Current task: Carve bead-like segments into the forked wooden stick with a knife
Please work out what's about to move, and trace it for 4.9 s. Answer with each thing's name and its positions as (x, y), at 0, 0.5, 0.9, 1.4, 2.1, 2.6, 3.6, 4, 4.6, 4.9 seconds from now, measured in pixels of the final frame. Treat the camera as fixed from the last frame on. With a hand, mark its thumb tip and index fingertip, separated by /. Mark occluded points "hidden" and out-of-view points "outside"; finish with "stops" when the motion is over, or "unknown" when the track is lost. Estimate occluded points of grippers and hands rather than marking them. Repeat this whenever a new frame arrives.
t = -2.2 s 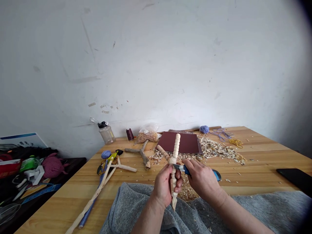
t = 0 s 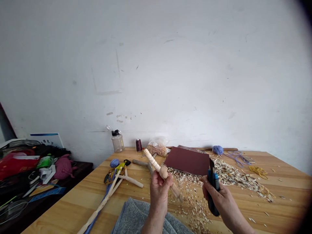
carved forked wooden stick: (164, 174) (162, 176) (165, 174) (174, 180) (178, 180) (176, 178) (172, 181) (177, 189) (184, 195) (184, 195)
blue and black utility knife: (214, 185) (200, 194) (199, 192) (195, 191) (196, 192) (192, 204) (203, 188) (204, 197) (211, 197) (213, 196)
left hand: (171, 176)/(165, 172) (168, 177)/(166, 175) (167, 173)/(168, 169) (170, 176)/(179, 180) (175, 179)/(181, 181) (173, 177)/(178, 181) (172, 176)/(175, 177) (182, 186)/(180, 186) (191, 193)/(187, 192) (193, 194)/(186, 195)
right hand: (202, 179)/(205, 192) (198, 188)/(197, 191) (195, 189)/(192, 188) (192, 194)/(190, 191) (193, 194)/(191, 187) (190, 200)/(185, 192) (200, 189)/(197, 184) (204, 196)/(195, 189) (205, 194)/(198, 187) (206, 193)/(200, 189)

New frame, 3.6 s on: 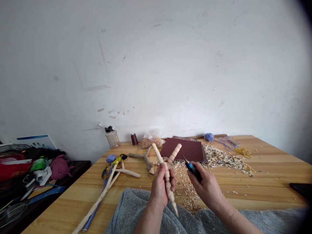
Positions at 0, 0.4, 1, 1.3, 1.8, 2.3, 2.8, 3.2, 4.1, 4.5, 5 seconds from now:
carved forked wooden stick: (166, 168) (169, 175) (176, 179) (176, 179) (180, 181) (174, 176) (172, 178) (173, 179) stops
blue and black utility knife: (194, 171) (195, 179) (201, 178) (202, 178) (204, 178) (200, 172) (202, 179) stops
left hand: (165, 164)/(168, 165) (174, 171)/(173, 172) (183, 177)/(179, 176) (184, 177)/(179, 179) (187, 176)/(182, 180) (174, 168)/(178, 178) (180, 178)/(176, 174) stops
right hand: (190, 173)/(188, 169) (194, 179)/(186, 173) (195, 177)/(190, 171) (196, 176)/(192, 173) (198, 175)/(192, 172) (190, 171)/(187, 171) (194, 178)/(187, 171) (194, 179)/(187, 174) (195, 179)/(189, 176) stops

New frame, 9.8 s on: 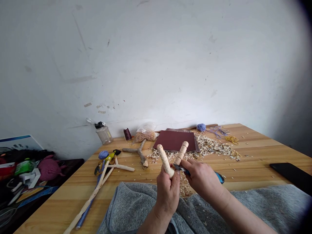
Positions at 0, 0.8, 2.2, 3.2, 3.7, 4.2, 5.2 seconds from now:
carved forked wooden stick: (173, 174) (166, 171) (168, 171) (174, 173) (163, 170) (167, 172) (169, 174)
left hand: (178, 170)/(176, 169) (170, 166)/(169, 165) (174, 167)/(172, 168) (178, 172)/(179, 172) (169, 167)/(170, 168) (173, 169)/(171, 171) (176, 171)/(174, 178)
right hand: (187, 170)/(181, 168) (190, 169)/(184, 169) (192, 169)/(186, 169) (190, 170)/(184, 167) (183, 167)/(181, 168) (189, 170)/(184, 169) (194, 173)/(186, 172)

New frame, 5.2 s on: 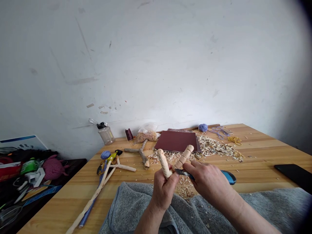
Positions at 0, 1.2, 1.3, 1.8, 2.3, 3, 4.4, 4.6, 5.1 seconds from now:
carved forked wooden stick: (171, 175) (179, 175) (176, 172) (156, 148) (157, 144) (163, 142) (166, 144) stops
blue and black utility knife: (203, 175) (206, 180) (194, 177) (187, 144) (186, 142) (185, 145) (187, 141) (184, 143) (191, 147)
left hand: (177, 172)/(175, 179) (183, 174)/(183, 177) (181, 171)/(181, 175) (164, 145)/(165, 144) (156, 134)/(163, 140) (168, 143)/(168, 142) (172, 145)/(171, 146) (171, 147)/(170, 145) (166, 144)/(169, 144)
right hand: (195, 174)/(188, 172) (193, 172)/(187, 171) (186, 172)/(182, 173) (173, 134)/(172, 135) (176, 141)/(177, 144) (176, 142)/(176, 145) (178, 140)/(177, 143) (176, 141)/(177, 146) (186, 148)/(178, 144)

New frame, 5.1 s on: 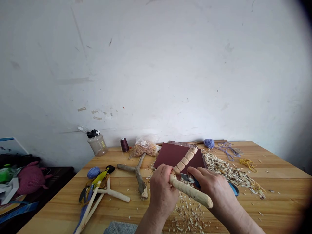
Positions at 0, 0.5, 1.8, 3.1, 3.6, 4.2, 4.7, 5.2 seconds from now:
carved forked wooden stick: (173, 177) (175, 179) (178, 181) (177, 181) (178, 182) (178, 183) (181, 186) (183, 187)
blue and black utility knife: (207, 184) (207, 185) (207, 188) (210, 185) (211, 186) (211, 187) (211, 189) (211, 195)
left hand: (174, 176)/(178, 176) (178, 179)/(179, 182) (173, 184)/(178, 183) (178, 183)/(178, 185) (178, 184)/(179, 186) (181, 183)/(179, 187) (174, 185)/(178, 186) (179, 184)/(181, 187)

